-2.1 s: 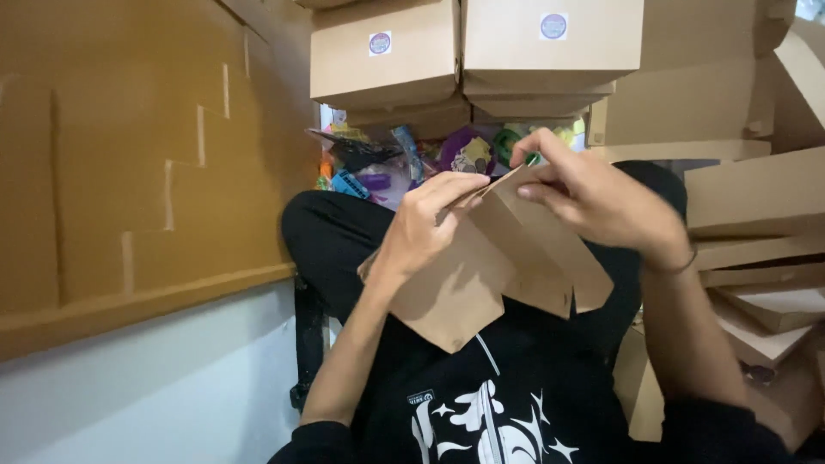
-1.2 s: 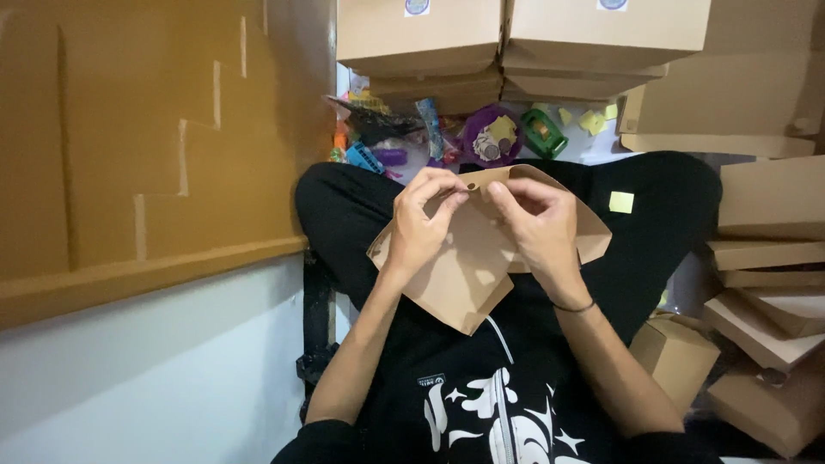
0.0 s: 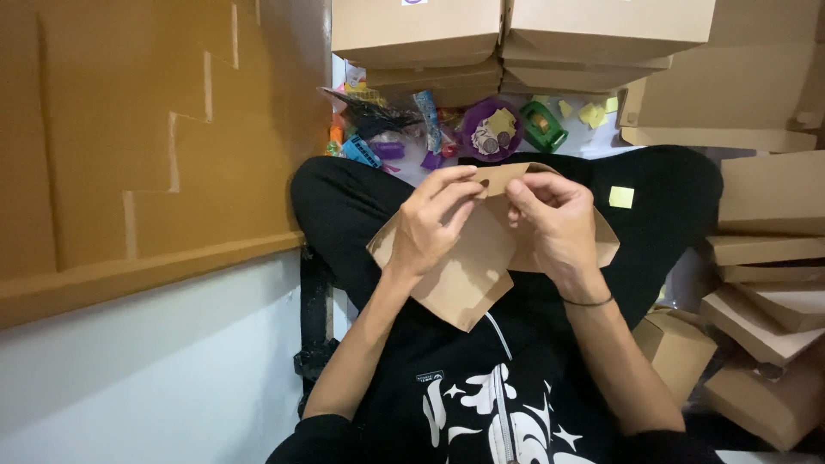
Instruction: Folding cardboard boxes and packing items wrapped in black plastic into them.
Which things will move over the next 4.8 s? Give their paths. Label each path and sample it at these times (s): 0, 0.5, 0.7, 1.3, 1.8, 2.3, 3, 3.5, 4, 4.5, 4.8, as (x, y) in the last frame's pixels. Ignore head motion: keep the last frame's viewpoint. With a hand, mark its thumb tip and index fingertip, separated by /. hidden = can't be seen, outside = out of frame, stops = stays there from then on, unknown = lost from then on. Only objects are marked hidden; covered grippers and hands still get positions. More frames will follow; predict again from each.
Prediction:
brown cardboard clamshell box: (487, 242) (488, 241) (490, 242) (457, 206) (482, 226) (501, 245) (498, 251) (501, 247) (496, 249) (489, 249) (488, 248)
left hand: (477, 197)/(484, 190) (478, 192)/(481, 167) (475, 191)/(479, 170) (392, 147)/(408, 117) (407, 161)/(413, 144) (452, 183)/(451, 160) (432, 188)/(469, 185) (453, 198)/(461, 171) (461, 200)/(458, 164) (468, 194)/(455, 180) (454, 194)/(415, 163)
right hand: (510, 186)/(509, 184) (506, 183)/(514, 178) (500, 190)/(503, 183) (548, 192)/(537, 159) (536, 199)/(535, 154) (554, 183)/(545, 169) (553, 191)/(529, 179) (570, 200)/(527, 189) (541, 201)/(536, 160) (536, 199)/(547, 163) (556, 201)/(564, 196)

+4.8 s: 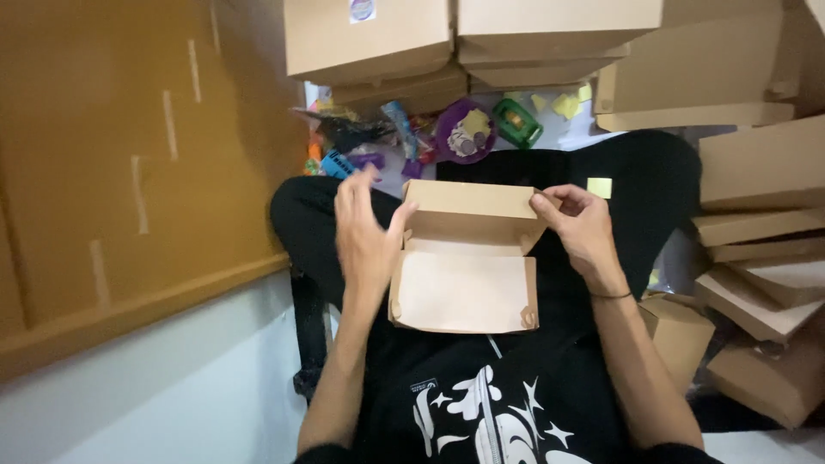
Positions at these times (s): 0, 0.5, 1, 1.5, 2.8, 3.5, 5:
brown cardboard clamshell box: (467, 254) (449, 225) (450, 222) (448, 221) (446, 211) (429, 197) (492, 242)
left hand: (420, 206)/(380, 179) (536, 221)/(499, 195) (518, 200)/(514, 197) (520, 201)/(518, 204) (511, 217)/(509, 202) (516, 203)/(511, 198) (426, 219)/(425, 199)
right hand: (528, 201)/(537, 195) (528, 202)/(530, 197) (527, 196)/(527, 190) (526, 196)/(524, 195) (521, 205)/(519, 207) (516, 211)/(528, 195) (539, 211)/(552, 182)

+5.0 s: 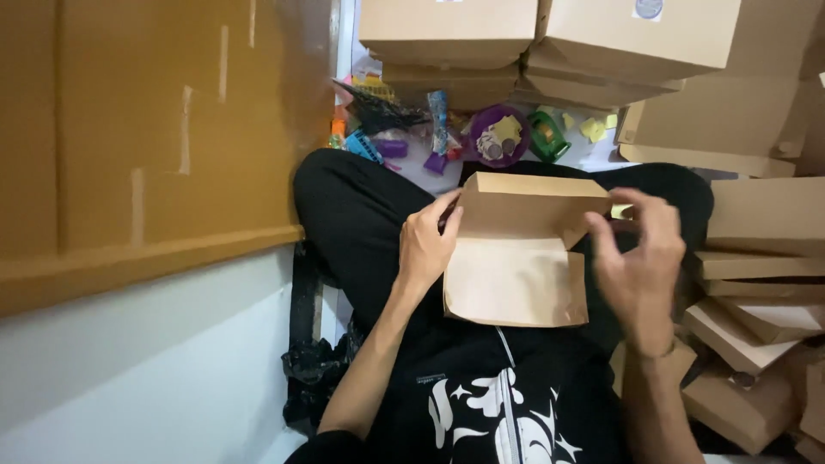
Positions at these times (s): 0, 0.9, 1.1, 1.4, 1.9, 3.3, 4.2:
brown cardboard clamshell box: (522, 245) (532, 243) (533, 245) (532, 246) (532, 245) (540, 245) (533, 246)
left hand: (458, 212)/(459, 192) (487, 201)/(487, 189) (484, 199)/(486, 190) (490, 201)/(490, 197) (492, 199)/(485, 200) (492, 198)/(487, 166) (449, 197)/(477, 151)
right hand: (579, 221)/(599, 194) (499, 197)/(497, 193) (500, 197)/(500, 197) (504, 197)/(502, 198) (500, 199)/(499, 198) (495, 205)/(494, 198) (597, 202)/(604, 160)

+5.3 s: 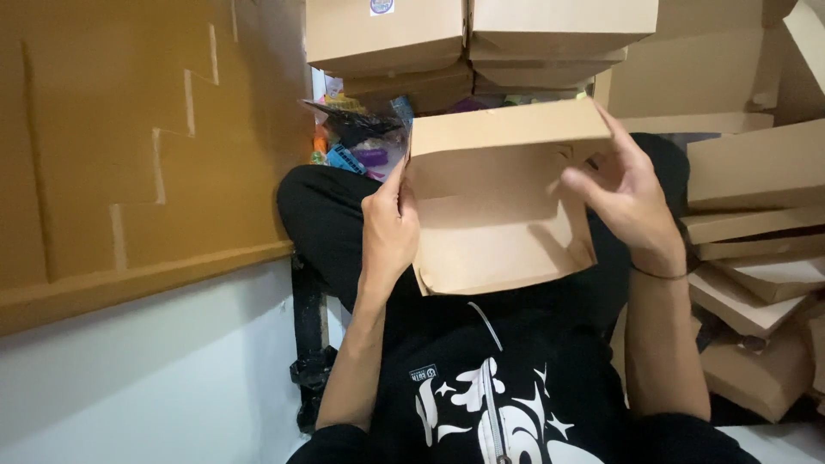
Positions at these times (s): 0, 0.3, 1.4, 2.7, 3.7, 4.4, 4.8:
brown cardboard clamshell box: (500, 200) (501, 194) (504, 178) (458, 217) (519, 179) (483, 155) (495, 155)
black plastic bag: (314, 377) (314, 377) (314, 377) (314, 377) (314, 377) (314, 377) (332, 401)
left hand: (403, 190)/(417, 150) (406, 180)/(421, 160) (413, 179)/(403, 127) (455, 248)/(419, 178) (458, 197)/(444, 169) (342, 289)/(338, 290) (363, 372)/(357, 376)
right hand: (561, 180)/(586, 101) (581, 175)/(559, 152) (590, 145)/(596, 120) (479, 230)/(505, 167) (547, 221)/(548, 210) (507, 199)/(504, 220) (522, 204)/(502, 218)

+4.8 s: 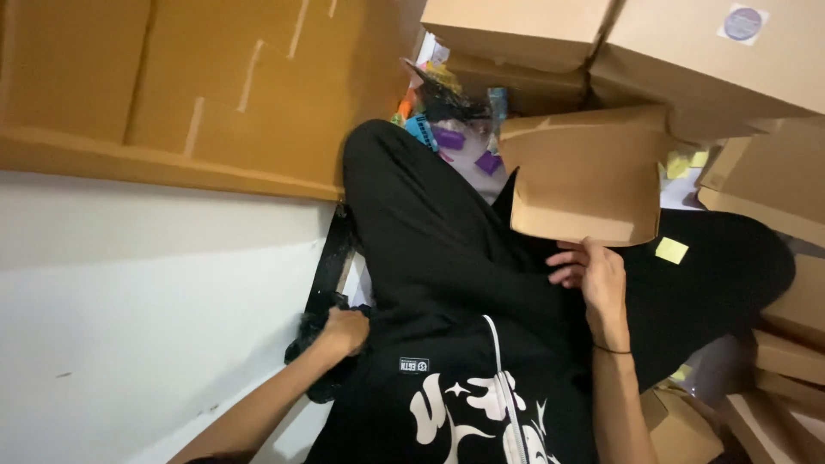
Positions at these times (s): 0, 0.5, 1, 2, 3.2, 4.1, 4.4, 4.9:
brown cardboard clamshell box: (586, 178) (611, 139) stops
black plastic bag: (330, 351) (329, 349) (492, 217) (337, 167) (558, 221) (640, 184) (594, 144) (627, 207)
toy airplane in clear packet with blue header: (454, 103) (454, 103) (454, 103) (441, 89) (778, 182) (659, 227) (618, 227) (647, 232)
yellow sticky note: hidden hidden hidden hidden outside (650, 277) (607, 268) (641, 259)
left hand: (363, 335)/(356, 337) (341, 331)/(330, 322) (476, 234)/(484, 209) (380, 206)/(367, 173) (501, 196)/(532, 172) (567, 162)/(593, 143) (551, 190)/(590, 135) (593, 242)/(663, 233)
right hand: (591, 237)/(562, 243) (577, 233)/(554, 241) (487, 284)/(505, 237) (452, 95)/(446, 60) (786, 188)/(774, 149) (638, 256)/(624, 225) (661, 264)/(607, 208) (669, 213)/(648, 208)

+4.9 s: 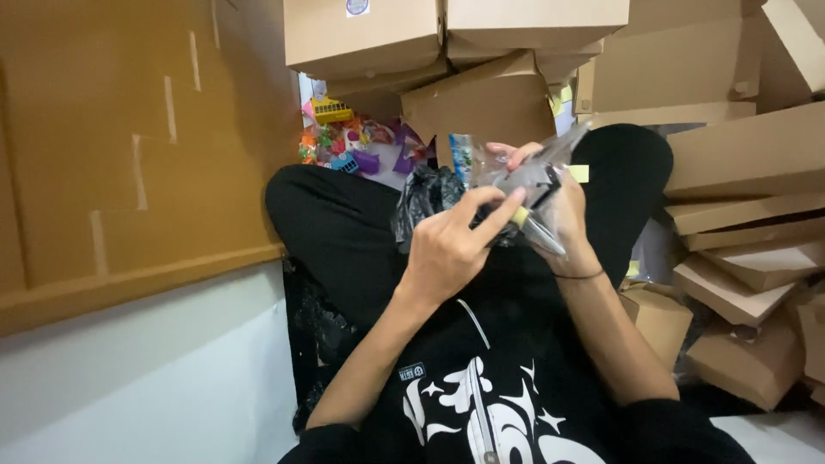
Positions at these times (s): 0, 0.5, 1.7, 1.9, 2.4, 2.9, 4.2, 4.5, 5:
black plastic bag: (428, 206) (523, 191) (518, 201) (490, 217) (442, 202) (444, 184) (428, 197) (458, 198) (448, 197)
toy airplane in clear packet with blue header: (528, 187) (714, 140) (577, 163) (568, 152) (599, 247) (481, 221) (550, 185) (520, 191) (570, 174)
yellow sticky note: (521, 217) (611, 233) hidden hidden hidden hidden hidden hidden hidden
left hand: (481, 218)/(526, 189) (587, 246)/(610, 235) (508, 203)/(511, 195) (478, 227)/(491, 157) (429, 179)/(448, 143) (447, 183)/(464, 140) (406, 200)/(415, 164) (413, 189)/(427, 174) (422, 194)/(423, 178)
right hand: (530, 166)/(513, 169) (708, 173)/(714, 129) (736, 145)/(622, 126) (633, 163)/(604, 138) (660, 222)/(615, 150) (530, 201)/(517, 177) (586, 170)/(580, 169) (542, 203)/(557, 180) (623, 169)/(602, 144)

